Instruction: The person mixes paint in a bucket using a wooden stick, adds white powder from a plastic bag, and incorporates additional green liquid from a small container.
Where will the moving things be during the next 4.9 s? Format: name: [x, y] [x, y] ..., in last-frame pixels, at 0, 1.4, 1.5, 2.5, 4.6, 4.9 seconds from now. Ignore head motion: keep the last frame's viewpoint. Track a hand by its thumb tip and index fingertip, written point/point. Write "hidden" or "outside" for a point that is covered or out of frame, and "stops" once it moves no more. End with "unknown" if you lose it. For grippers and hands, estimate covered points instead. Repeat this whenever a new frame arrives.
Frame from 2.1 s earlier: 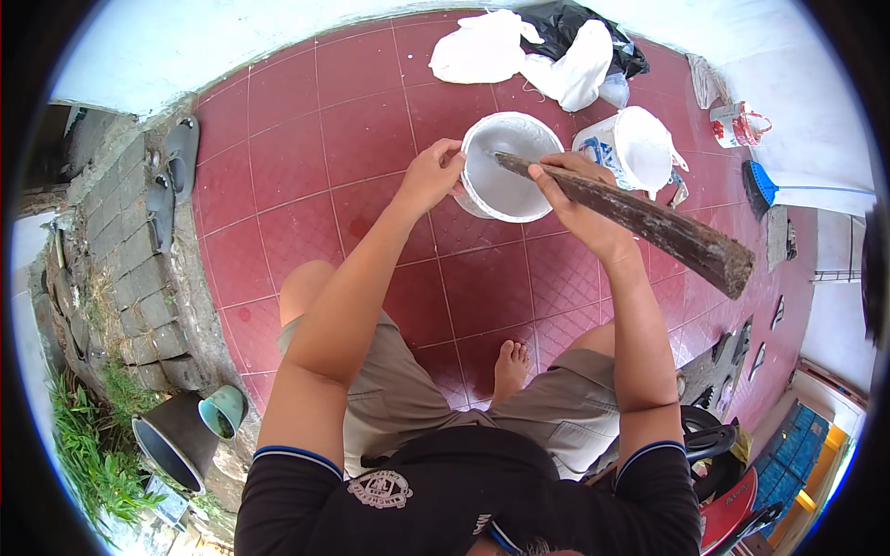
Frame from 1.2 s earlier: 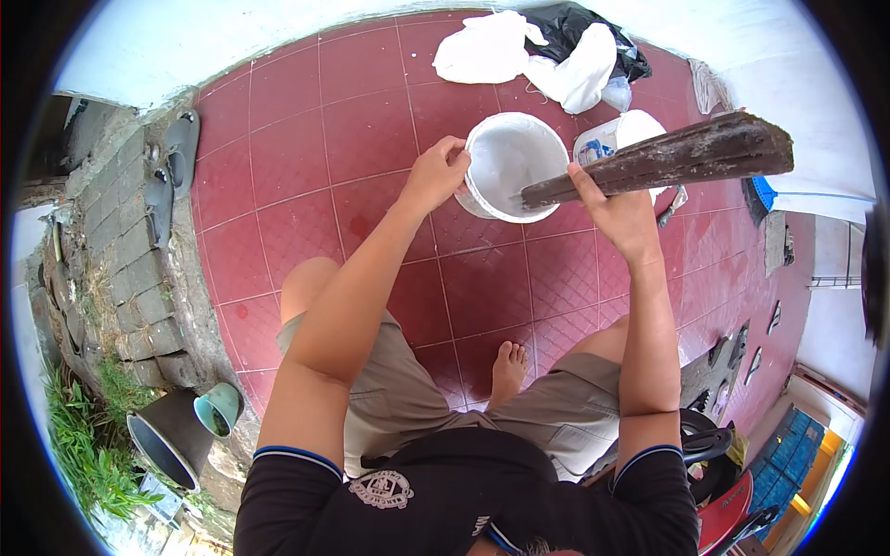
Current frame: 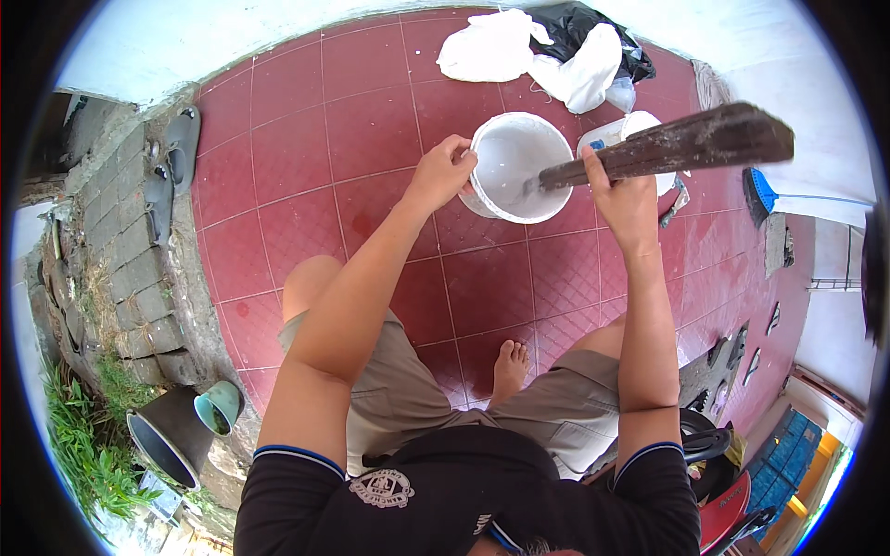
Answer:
long wooden stick: [654, 150] [653, 180] [647, 184] [637, 184] [567, 139] [600, 163]
left hand: [473, 151]/[472, 146] [475, 152]/[473, 147] [474, 152]/[473, 147] [476, 151]/[474, 146] [448, 146]/[445, 143] [456, 126]/[444, 121]
right hand: [585, 150]/[595, 158] [571, 150]/[579, 154] [568, 149]/[575, 154] [551, 161]/[558, 163] [581, 158]/[582, 159] [595, 139]/[590, 144]

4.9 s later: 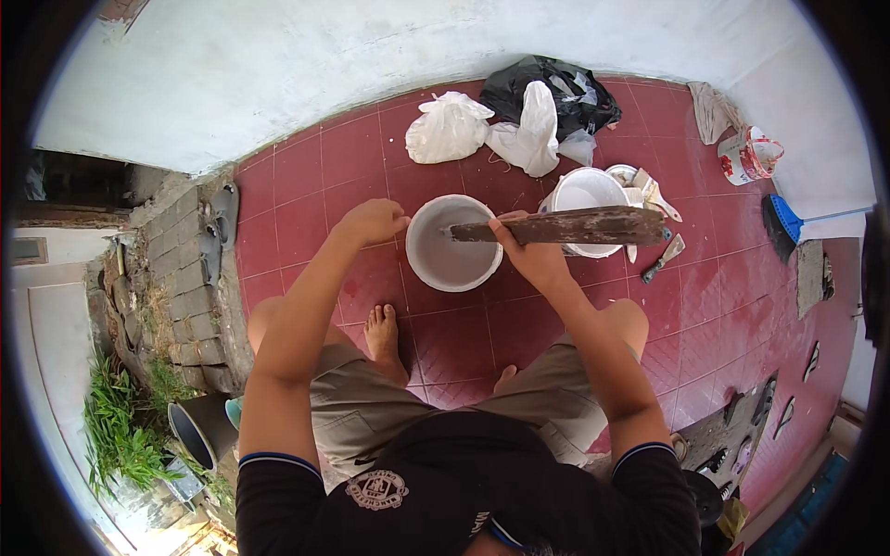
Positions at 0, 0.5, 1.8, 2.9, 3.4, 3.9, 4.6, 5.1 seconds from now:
long wooden stick: [559, 227] [590, 288] [572, 283] stops
white plastic bag of powder: [448, 129] [448, 129] [448, 133] [445, 145] [447, 148] [452, 142] [440, 148] [445, 136]
left hand: [401, 215]/[397, 210] [440, 116]/[427, 121] [441, 114]/[442, 106] [442, 131]/[434, 122] [437, 129]/[437, 125] [436, 134]/[430, 131] [437, 131]/[430, 127] [425, 122]/[419, 118]
right hand: [495, 220]/[501, 222] [524, 243]/[529, 243] [506, 270]/[521, 268] [454, 121]/[450, 117] [455, 129]/[454, 124] [480, 111]/[486, 112] [458, 127]/[452, 117] [495, 103]/[501, 104]

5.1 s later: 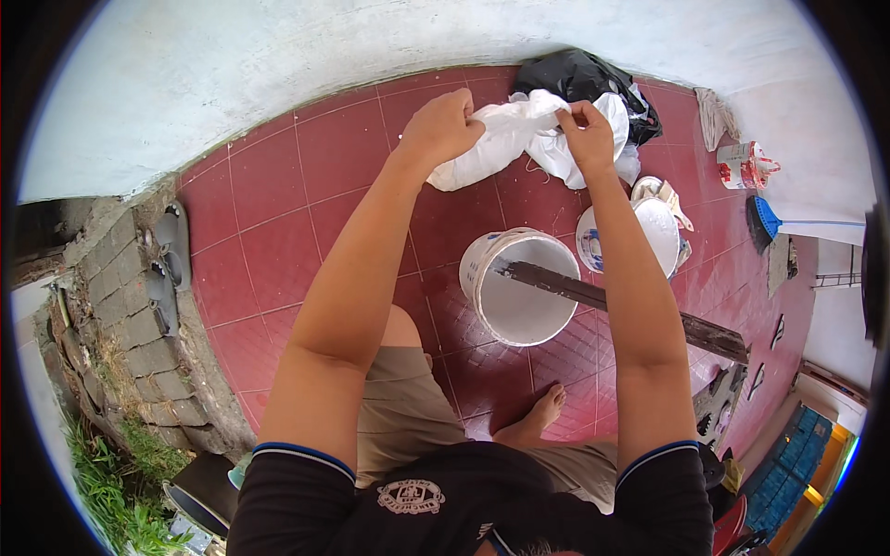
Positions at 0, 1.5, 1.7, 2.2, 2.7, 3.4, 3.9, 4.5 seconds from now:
white plastic bag of powder: [492, 143] [516, 159] [512, 156] [523, 153] [532, 150] [498, 142] [515, 144] [499, 143]
left hand: [475, 124]/[464, 117] [457, 127]/[452, 125] [459, 124]/[444, 123] [469, 103]/[451, 119] [479, 97]/[459, 110] [458, 76]/[436, 98] [471, 70]/[455, 98] [452, 64]/[435, 87]
right hand: [557, 109]/[560, 109] [587, 174]/[584, 166] [561, 182]/[574, 168] [598, 147]/[602, 137] [598, 183]/[606, 164] [508, 212]/[532, 173] [862, 347]/[859, 314] [656, 273]/[666, 264]

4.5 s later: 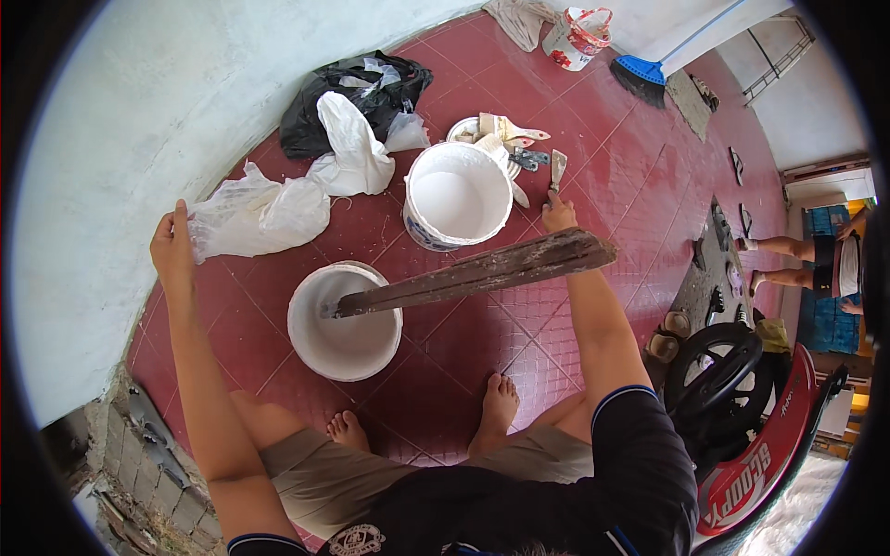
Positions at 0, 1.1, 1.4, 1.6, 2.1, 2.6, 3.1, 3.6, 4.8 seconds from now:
metal putty knife: [556, 178] [540, 203] [554, 204] [549, 203] [552, 203] [538, 203] [541, 207] [518, 213] [518, 213]
left hand: [181, 198]/[192, 217] [175, 203]/[185, 218] [186, 193]/[197, 209] [182, 197]/[194, 210] [182, 194]/[192, 207] [172, 202]/[184, 215] [186, 191]/[198, 205] [204, 202]/[206, 215] [204, 207]/[204, 215]
right hand: [543, 202]/[550, 187] [529, 218]/[542, 209] [542, 219]/[555, 215] [536, 221]/[548, 220] [539, 226]/[552, 225] [529, 227]/[542, 224] [543, 219]/[558, 219] [591, 172]/[604, 171] [289, 179]/[300, 164]

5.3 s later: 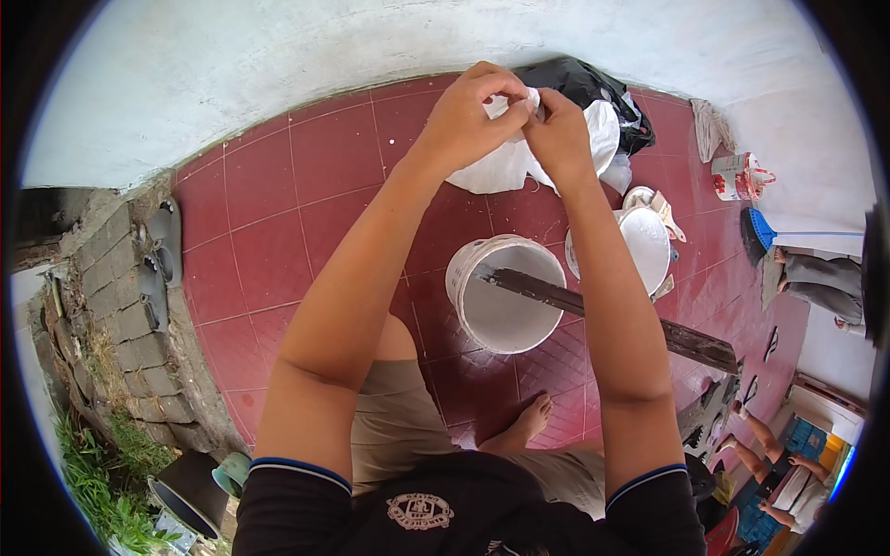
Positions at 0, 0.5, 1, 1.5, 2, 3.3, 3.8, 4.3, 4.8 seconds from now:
white plastic bag of powder: [495, 164] [500, 154] [505, 152] [475, 172] [463, 161] [478, 160] [474, 156] [476, 154] [489, 150]
left hand: [522, 103]/[524, 93] [510, 130]/[506, 95] [485, 79]/[496, 82] [527, 163]/[526, 102] [485, 91]/[482, 131] [494, 126]/[500, 112] [469, 128]/[466, 121] [458, 122]/[454, 121] [497, 93]/[499, 87]
right hand: [515, 101]/[521, 96] [523, 97]/[529, 101] [582, 135]/[579, 123] [504, 115]/[495, 109] [502, 118]/[503, 116] [509, 111]/[494, 113] [527, 119]/[527, 126] [547, 94]/[550, 98] [524, 86]/[527, 78]

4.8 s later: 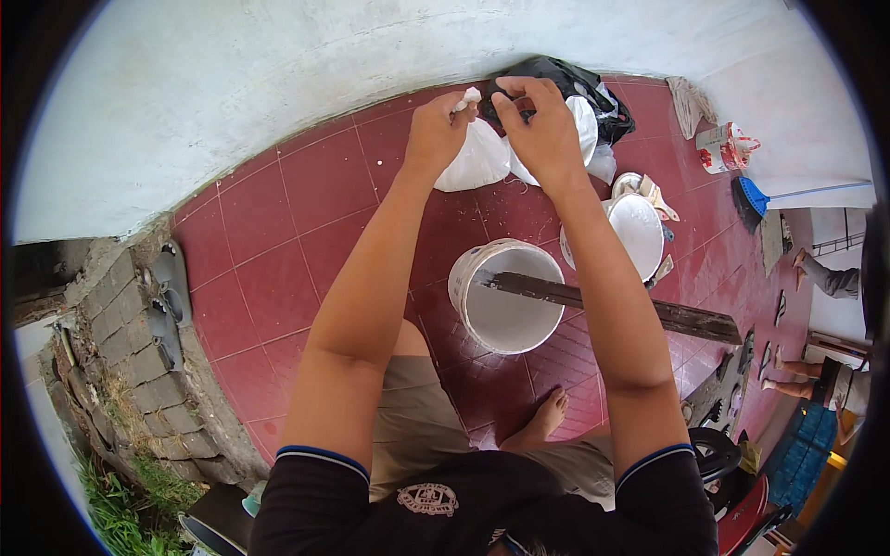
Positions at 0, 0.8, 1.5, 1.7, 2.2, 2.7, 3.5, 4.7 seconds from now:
white plastic bag of powder: [474, 157] [432, 118] [409, 111] [409, 111] [409, 111] [409, 111] [409, 111] hidden
crumpled white plastic sack: [581, 128] [581, 128] [581, 128] [643, 173] [638, 196] [681, 243] [698, 442] [467, 250]
left hand: [473, 104]/[474, 97] [441, 92]/[423, 79] [551, 151]/[512, 136] [599, 156]/[554, 140] [564, 137]/[551, 146] [611, 106]/[588, 115] [681, 317]/[672, 281] [368, 258]/[371, 174]
right hand: [496, 95]/[499, 87] [591, 374]/[592, 370] [614, 405]/[618, 389] [589, 419]/[597, 404] [599, 411]/[603, 392] [616, 391]/[621, 362] [666, 291]/[646, 264] [697, 317]/[700, 268]

